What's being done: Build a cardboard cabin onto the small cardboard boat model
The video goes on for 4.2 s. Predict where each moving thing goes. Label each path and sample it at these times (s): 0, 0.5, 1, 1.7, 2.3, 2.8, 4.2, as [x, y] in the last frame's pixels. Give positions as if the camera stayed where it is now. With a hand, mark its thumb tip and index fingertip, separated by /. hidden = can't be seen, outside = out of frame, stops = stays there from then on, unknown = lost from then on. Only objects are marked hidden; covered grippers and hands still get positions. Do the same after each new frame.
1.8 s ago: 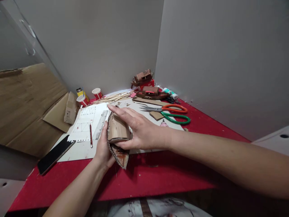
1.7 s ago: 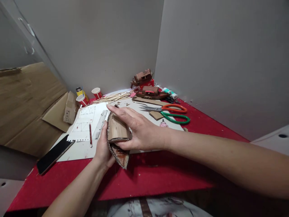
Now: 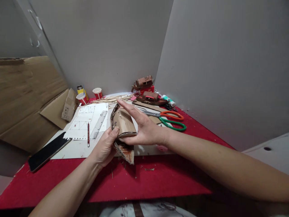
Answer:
unpainted cardboard boat with cabin: [123, 131] [115, 130] [117, 132] [118, 131] [110, 131] [116, 129] [117, 120]
left hand: [120, 127]/[125, 123] [108, 118]/[121, 123] [113, 120]/[124, 127] [113, 121]/[123, 127] [103, 119]/[123, 126] [104, 117]/[121, 123] [102, 115]/[106, 113]
right hand: [122, 138]/[115, 101] [122, 143]/[112, 101] [123, 142]/[115, 102] [123, 141]/[114, 102] [127, 119]/[121, 91] [129, 117]/[133, 122] [132, 127]/[130, 128]

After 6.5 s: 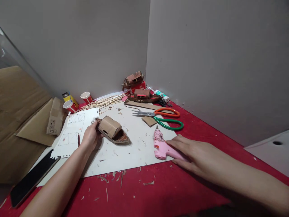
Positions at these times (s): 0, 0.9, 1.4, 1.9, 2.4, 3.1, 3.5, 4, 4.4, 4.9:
pink hot glue gun: [161, 146] [157, 116] [146, 120] [144, 122] [144, 124] [143, 124] [143, 124] [142, 137] [141, 148] [140, 151]
left hand: [99, 121]/[101, 122] [112, 135]/[101, 117] [114, 132]/[107, 115] [114, 133]/[109, 117] [114, 133]/[110, 117] [114, 133]/[106, 114] [116, 135]/[102, 114] [112, 135]/[103, 115] [112, 136]/[104, 115] [112, 137]/[105, 116]
right hand: [172, 153]/[163, 145] [142, 127]/[135, 120] [135, 124]/[130, 121] [136, 127]/[127, 117] [136, 128]/[128, 119] [136, 127]/[127, 118] [135, 127]/[126, 118] [135, 137]/[140, 141] [134, 145]/[143, 146] [132, 149]/[141, 151]

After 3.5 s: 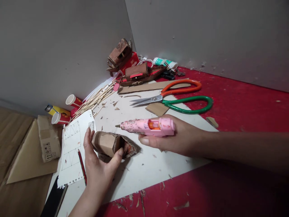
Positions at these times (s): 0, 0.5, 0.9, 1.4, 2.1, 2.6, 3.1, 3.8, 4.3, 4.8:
unpainted cardboard boat with cabin: [113, 145] [109, 145] [109, 145] [107, 147] [108, 146] [110, 147] [109, 147] [111, 146] [110, 147] [108, 147]
pink hot glue gun: [149, 127] [153, 145] [152, 162] [149, 163] [149, 158] [149, 153] [148, 147] [148, 145] [149, 145] [151, 148]
left hand: [118, 148]/[88, 129] [113, 150]/[91, 129] [113, 151]/[92, 130] [114, 151]/[94, 131] [115, 150]/[93, 131] [115, 148]/[93, 130] [114, 147]/[93, 130] [116, 148]/[95, 130] [114, 149]/[93, 131] [112, 152]/[90, 133]
right hand: [138, 140]/[121, 128] [143, 155]/[152, 158] [145, 169]/[159, 169] [144, 169]/[157, 171] [142, 162]/[156, 165] [143, 157]/[158, 158] [141, 153]/[155, 154] [141, 151]/[157, 151] [140, 151]/[158, 151] [141, 153]/[161, 153]

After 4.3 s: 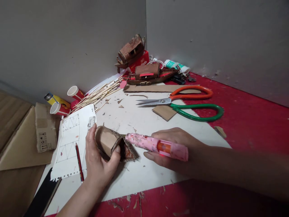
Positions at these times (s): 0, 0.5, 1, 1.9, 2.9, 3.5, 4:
unpainted cardboard boat with cabin: [112, 143] [110, 144] [110, 145] [100, 149] [81, 165] [42, 212] hidden
pink hot glue gun: [158, 146] [158, 150] [163, 159] [165, 155] [146, 140] stops
scissors with orange and green handles: [171, 101] [171, 101] [171, 101] [171, 101] [169, 100] [168, 89] [133, 148]
left hand: [116, 146]/[96, 125] [114, 149]/[93, 127] [114, 150]/[93, 127] [110, 160]/[76, 141] [108, 172]/[54, 183] unknown
right hand: [146, 151]/[166, 154] [148, 154]/[170, 156] [151, 164]/[175, 167] [154, 164]/[175, 165] [178, 100]/[176, 99] [182, 103]/[186, 103] unknown

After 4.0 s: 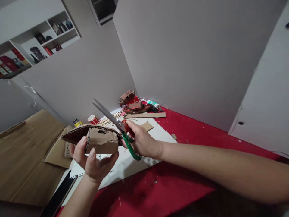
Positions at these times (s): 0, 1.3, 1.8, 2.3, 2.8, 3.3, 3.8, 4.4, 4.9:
unpainted cardboard boat with cabin: [98, 139] [105, 178] [104, 173] [103, 176] [103, 178] [104, 179] [104, 181] [107, 185] [103, 181]
scissors with orange and green handles: [122, 130] [145, 144] [141, 148] [137, 152] [139, 154] [141, 154] [142, 155] [140, 157] [140, 151]
left hand: [115, 145]/[94, 148] [101, 157]/[108, 148] [99, 158]/[104, 147] [99, 159]/[104, 149] [100, 159]/[107, 149] [101, 160]/[108, 151] [102, 159]/[111, 152] [106, 162]/[116, 157] [104, 160]/[113, 154]
right hand: [121, 141]/[127, 134] [143, 157]/[150, 152] unknown

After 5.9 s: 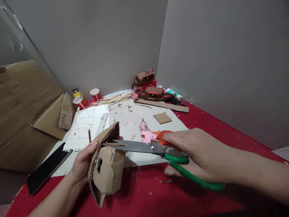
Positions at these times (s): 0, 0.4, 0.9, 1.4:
scissors with orange and green handles: [160, 149] [156, 149] [157, 152] [162, 143]
left hand: [99, 142]/[112, 130] [99, 144]/[113, 136] [99, 143]/[113, 132] [95, 143]/[109, 139]
right hand: [161, 167]/[174, 156] [157, 167]/[169, 154] [160, 166]/[166, 153] [161, 160]/[173, 152]

